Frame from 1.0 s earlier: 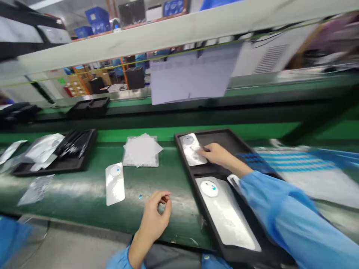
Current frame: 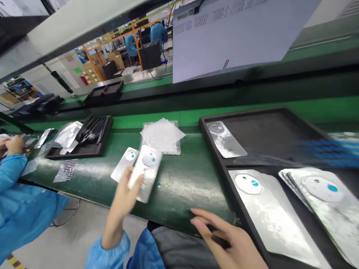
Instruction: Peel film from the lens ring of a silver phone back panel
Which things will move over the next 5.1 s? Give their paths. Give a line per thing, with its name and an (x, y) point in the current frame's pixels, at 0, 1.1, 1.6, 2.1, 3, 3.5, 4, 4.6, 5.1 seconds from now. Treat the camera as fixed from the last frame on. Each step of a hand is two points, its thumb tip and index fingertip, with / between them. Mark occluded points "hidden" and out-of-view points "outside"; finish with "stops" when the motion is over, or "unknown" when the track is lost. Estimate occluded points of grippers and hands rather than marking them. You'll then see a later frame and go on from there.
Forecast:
silver phone back panel: (145, 173) (242, 238) hidden hidden (208, 231) (209, 220) (214, 229) (213, 233) (222, 231)
black pen-like tool: (219, 239) outside hidden hidden outside hidden hidden outside outside
left hand: (143, 175)/(139, 175) (170, 235)/(185, 230) unknown
right hand: (191, 223)/(186, 214) (262, 247)/outside unknown

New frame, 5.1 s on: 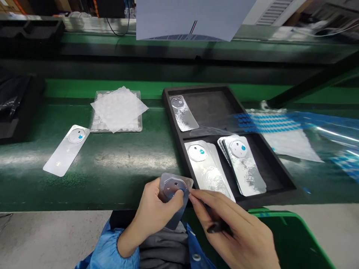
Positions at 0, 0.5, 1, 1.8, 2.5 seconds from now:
black pen-like tool: (216, 226) (200, 212) (197, 210) (196, 214) (200, 222)
left hand: (180, 191)/(180, 191) (180, 194)/(181, 184) (171, 184)/(183, 179) (171, 181)/(181, 177) (169, 179)/(178, 174)
right hand: (198, 201)/(191, 198) (189, 196)/(183, 193) (189, 194)/(182, 192) (187, 194)/(182, 193) (190, 199)/(184, 198)

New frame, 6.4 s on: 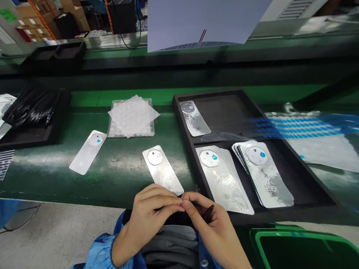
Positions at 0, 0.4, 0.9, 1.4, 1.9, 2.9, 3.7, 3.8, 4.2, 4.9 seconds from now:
black pen-like tool: (208, 214) (206, 208) (205, 198) (176, 150) (175, 152) (174, 151) (173, 149) (174, 149) (172, 149) (167, 149)
small piece of lens film: (180, 197) (176, 201) (174, 191) (160, 154) (160, 154) (160, 154) (159, 154) (159, 154) (158, 154) hidden
left hand: (183, 207)/(184, 204) (180, 207)/(181, 205) (171, 194)/(172, 188) (156, 173)/(160, 169) stops
right hand: (180, 198)/(177, 209) (177, 197)/(179, 210) (176, 187)/(176, 197) (161, 152)/(164, 160) (160, 152)/(164, 160) (159, 152)/(163, 160) (158, 152)/(162, 159) (159, 152)/(162, 160) (159, 152)/(163, 160) (164, 155)/(171, 157)

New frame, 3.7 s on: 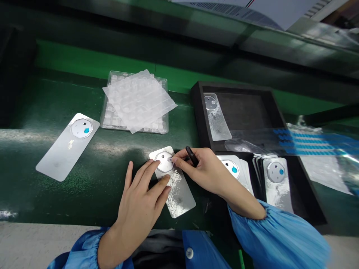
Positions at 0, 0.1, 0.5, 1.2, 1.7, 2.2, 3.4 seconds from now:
silver phone back panel: (172, 182) (172, 182) (172, 182) (172, 181) (171, 183) (169, 181) (183, 189)
black pen-like tool: (192, 156) (192, 156) (190, 156) (180, 153) (188, 153) (181, 195) (228, 245)
left hand: (166, 184)/(169, 180) (166, 185)/(169, 180) (166, 185)/(169, 180) (166, 185)/(169, 178) (163, 186)/(166, 180) (163, 168)/(159, 151) (187, 204)/(164, 167)
right hand: (171, 158)/(172, 166) (172, 159)/(172, 166) (172, 159)/(172, 167) (172, 158)/(186, 166) (173, 153)/(184, 163) (169, 198)/(173, 177) (207, 231)/(190, 208)

